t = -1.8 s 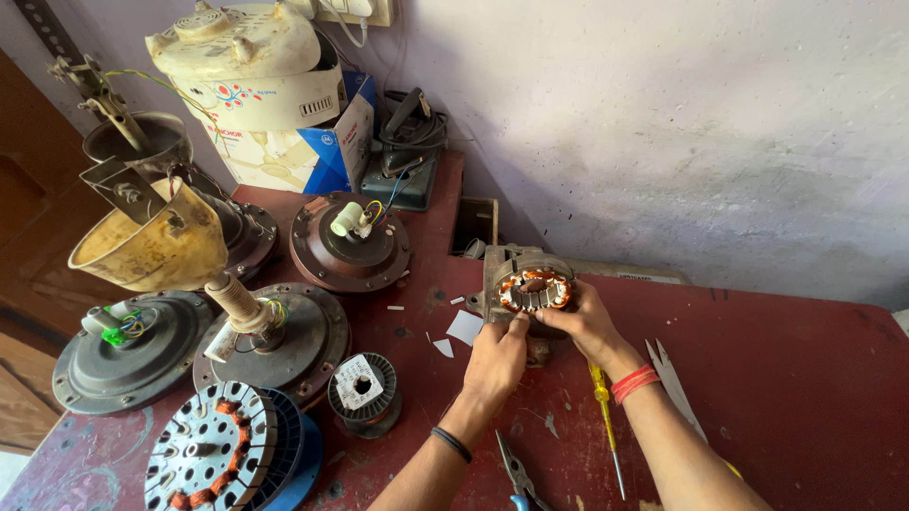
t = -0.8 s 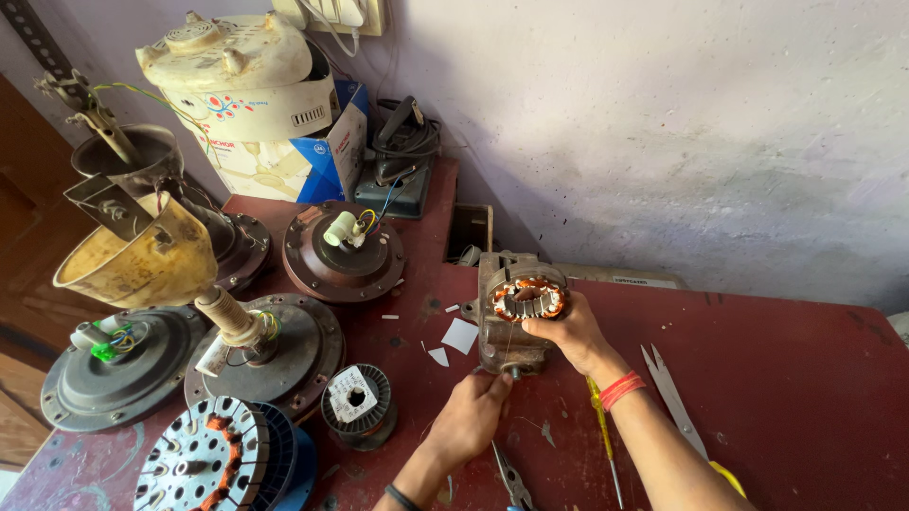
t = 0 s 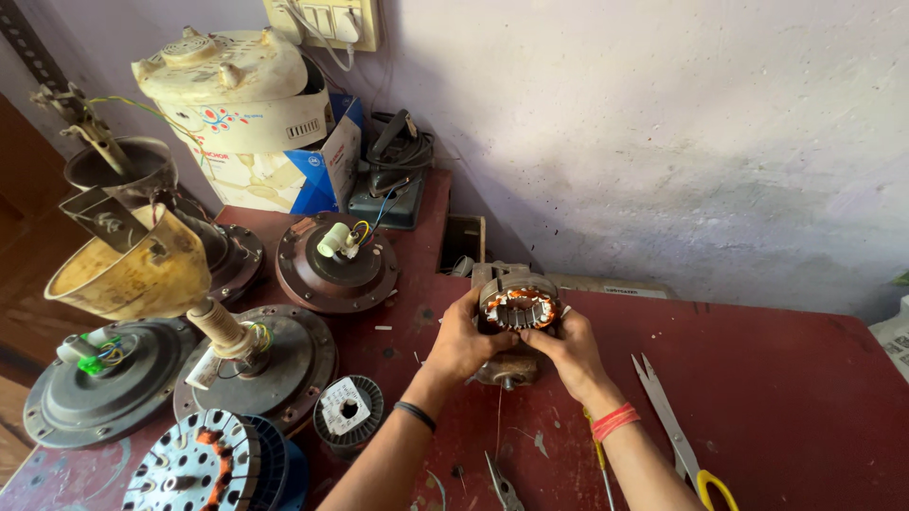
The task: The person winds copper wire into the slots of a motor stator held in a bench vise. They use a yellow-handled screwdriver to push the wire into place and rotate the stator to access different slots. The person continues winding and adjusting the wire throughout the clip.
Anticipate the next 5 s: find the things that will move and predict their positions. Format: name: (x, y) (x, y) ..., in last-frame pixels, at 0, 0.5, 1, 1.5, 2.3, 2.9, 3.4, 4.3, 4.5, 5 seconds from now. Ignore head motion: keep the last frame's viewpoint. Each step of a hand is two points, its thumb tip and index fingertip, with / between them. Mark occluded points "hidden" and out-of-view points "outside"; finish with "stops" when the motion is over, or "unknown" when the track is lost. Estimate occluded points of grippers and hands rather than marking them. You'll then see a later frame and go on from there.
black spool of copper wire: (349, 416) (349, 416) (349, 416) (349, 416) (371, 434) (395, 444) (376, 414) (327, 434) stops
thin copper wire strand: (498, 414) (498, 414) (504, 375) (510, 401) (505, 383) (509, 413) (541, 439) (545, 359) (508, 342) (511, 345)
left hand: (518, 339)/(506, 288) (517, 337)/(510, 304) (515, 339)/(510, 306) (516, 334)/(509, 304) (388, 439)/(390, 380) (384, 399)/(400, 385) (380, 395)/(382, 357) (433, 422)/(414, 328) (496, 341)/(485, 276) (517, 335)/(520, 314)
right hand: (525, 333)/(524, 313) (529, 330)/(526, 319) (494, 404)/(492, 402) (486, 481)/(483, 470) (502, 484)/(501, 461) (596, 402)/(582, 411) (756, 421)/(761, 452) (583, 370)/(577, 364) (515, 349)/(527, 352) (521, 363)/(521, 361)

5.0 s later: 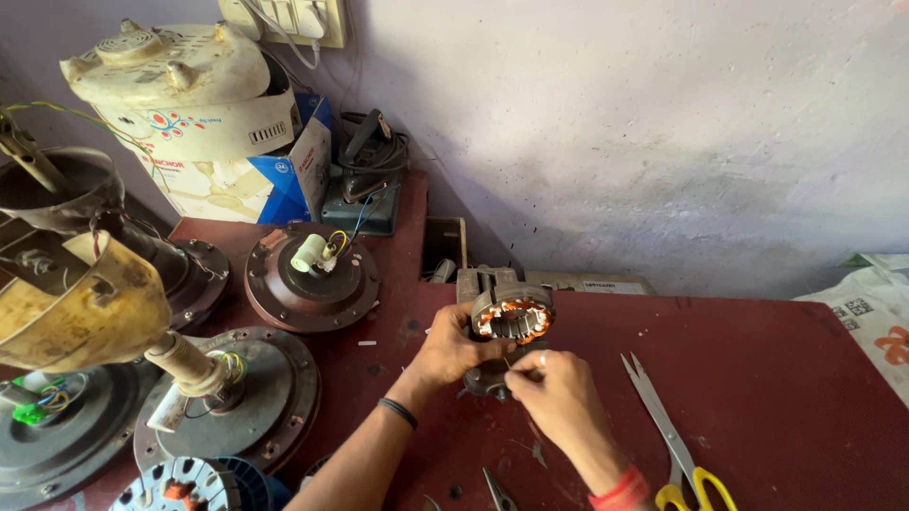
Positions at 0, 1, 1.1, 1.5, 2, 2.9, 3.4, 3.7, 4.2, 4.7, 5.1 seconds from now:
thin copper wire strand: (507, 363) (528, 334) (524, 334) (510, 346) (498, 329) (502, 349) (501, 350) (507, 353) (506, 369) (517, 347) (514, 346)
left hand: (510, 350)/(511, 328) (510, 356)/(508, 327) (511, 356)/(506, 326) (495, 348)/(501, 312) (465, 336)/(502, 315) (465, 329)/(489, 325) (495, 350)/(504, 317) (509, 353)/(508, 317) (516, 357)/(510, 319) (495, 351)/(495, 313) (504, 361)/(511, 314)
right hand: (515, 379)/(515, 376) (536, 337)/(546, 330) (533, 339)/(542, 332) (516, 351)/(521, 349) (503, 335)/(506, 324) (505, 362)/(508, 356) (504, 364)/(507, 356) (508, 364)/(512, 358) (509, 379)/(513, 371) (523, 347)/(532, 349) (520, 347)/(530, 352)

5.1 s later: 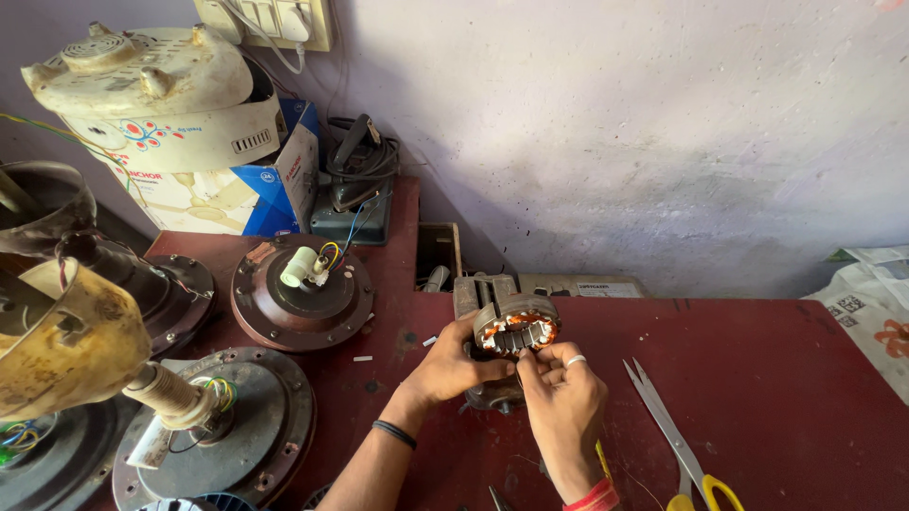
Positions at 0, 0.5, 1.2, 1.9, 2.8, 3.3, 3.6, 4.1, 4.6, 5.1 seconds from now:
thin copper wire strand: (520, 355) (522, 358) (504, 390) (486, 439) (508, 406) (514, 441) (504, 387) (527, 387) (508, 366) (502, 427)
left hand: (511, 372)/(516, 322) (513, 361)/(510, 331) (524, 363)/(519, 336) (516, 365)/(514, 318) (518, 361)/(514, 335) (514, 364)/(515, 336) (513, 369)/(516, 336) (513, 367)/(514, 334) (496, 368)/(503, 330) (462, 347)/(497, 319)
right hand: (525, 355)/(536, 360) (528, 362)/(535, 363) (505, 409)/(509, 405) (552, 508)/(551, 500) (510, 483)/(513, 480) (524, 406)/(517, 382) (506, 394)/(507, 381) (545, 415)/(542, 410) (522, 374)/(519, 331) (515, 371)/(521, 338)

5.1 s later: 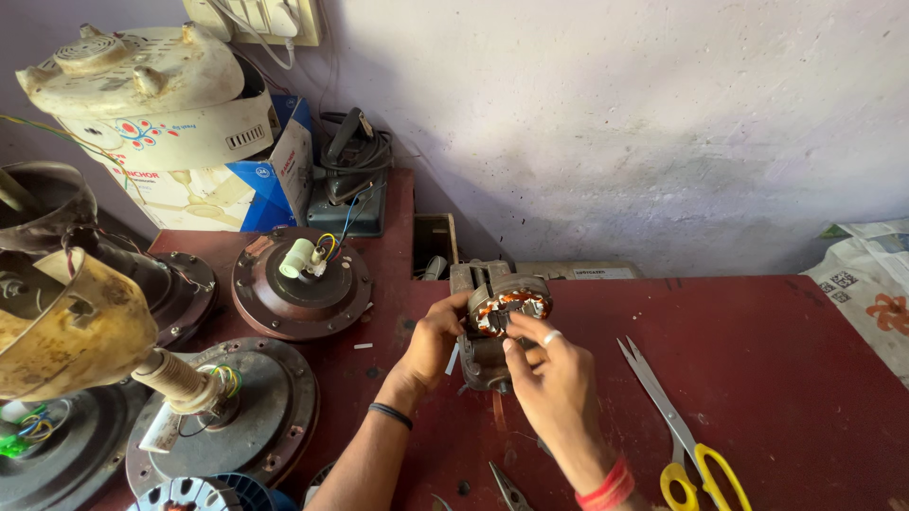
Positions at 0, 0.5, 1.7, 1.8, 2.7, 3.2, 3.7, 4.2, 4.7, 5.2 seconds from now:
thin copper wire strand: (497, 397) (492, 385) (503, 344) (501, 347) (513, 375) (503, 379) (499, 372) (501, 386) (500, 391) (497, 374)
left hand: (457, 325)/(491, 299) (456, 322)/(495, 297) (470, 332)/(487, 315) (475, 336)/(488, 311) (506, 335)/(499, 309) (510, 341)/(499, 313) (512, 343)/(498, 312) (512, 344)/(503, 313) (511, 347)/(500, 313) (476, 339)/(496, 316)
right hand: (508, 345)/(513, 313) (492, 367)/(499, 362) (504, 357)/(510, 347) (504, 358)/(508, 347) (516, 346)/(517, 332) (520, 352)/(523, 339) (487, 394)/(495, 384) (497, 414)/(498, 405) (499, 426)/(501, 419) (501, 411)/(517, 389)

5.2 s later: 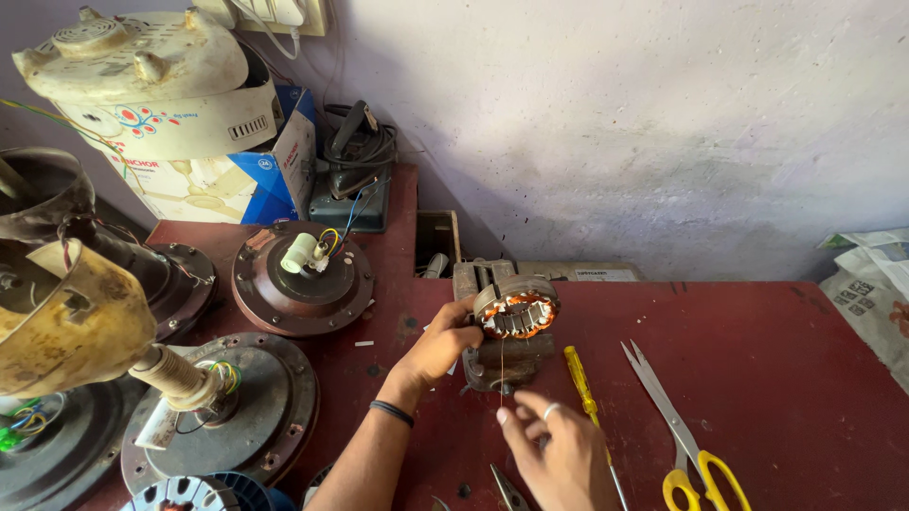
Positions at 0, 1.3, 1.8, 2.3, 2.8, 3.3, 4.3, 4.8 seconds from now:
thin copper wire strand: (501, 375) (508, 396) (509, 379) (518, 369) (533, 354) (513, 342) (521, 331) (502, 330)
left hand: (480, 340)/(501, 316) (519, 344)/(517, 313) (509, 340)/(514, 311) (514, 343)/(512, 309) (520, 346)/(515, 314) (520, 343)/(510, 316) (473, 330)/(502, 297) (462, 315)/(495, 296)
right hand: (505, 413)/(520, 391) (514, 460)/(510, 464) (522, 396)/(507, 376) (525, 407)/(520, 392) (539, 358)/(527, 312) (519, 349)/(518, 305) (524, 335)/(532, 328) (505, 337)/(504, 322)

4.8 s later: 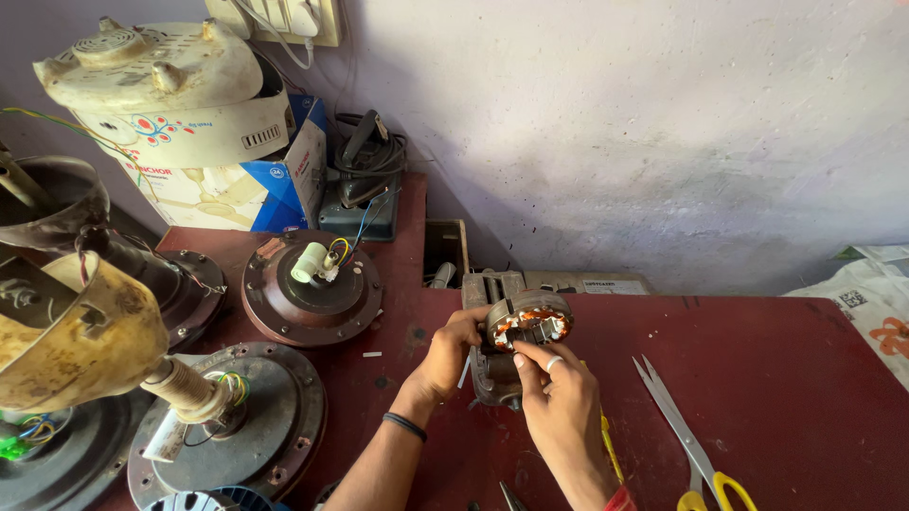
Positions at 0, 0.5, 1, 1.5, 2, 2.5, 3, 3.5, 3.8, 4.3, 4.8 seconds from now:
yellow-handled screwdriver: (608, 440) (608, 440) (608, 440) (608, 440) (608, 440) (608, 440) (608, 440) (607, 428) (659, 372) (635, 396) (642, 399)
thin copper wire strand: (514, 348) (513, 342) (511, 343) (516, 350) (525, 368) (511, 371) (514, 391) hidden hidden hidden hidden
left hand: (472, 331)/(505, 311) (474, 333)/(514, 315) (478, 331)/(518, 323) (482, 339)/(506, 325) (482, 346)/(501, 324) (502, 351)/(497, 317) (532, 356)/(522, 326) (525, 359)/(522, 323) (524, 357)/(518, 324) (530, 361)/(525, 333) (528, 358)/(524, 336)
right hand: (517, 355)/(515, 340) (520, 353)/(520, 338) (519, 350)/(517, 336) (518, 366)/(516, 336) (526, 386)/(533, 372) (511, 389)/(514, 380) (514, 420)/(516, 404) (600, 459)/(616, 460) (620, 403)/(617, 402) (561, 365)/(570, 364) (583, 369)/(587, 374)

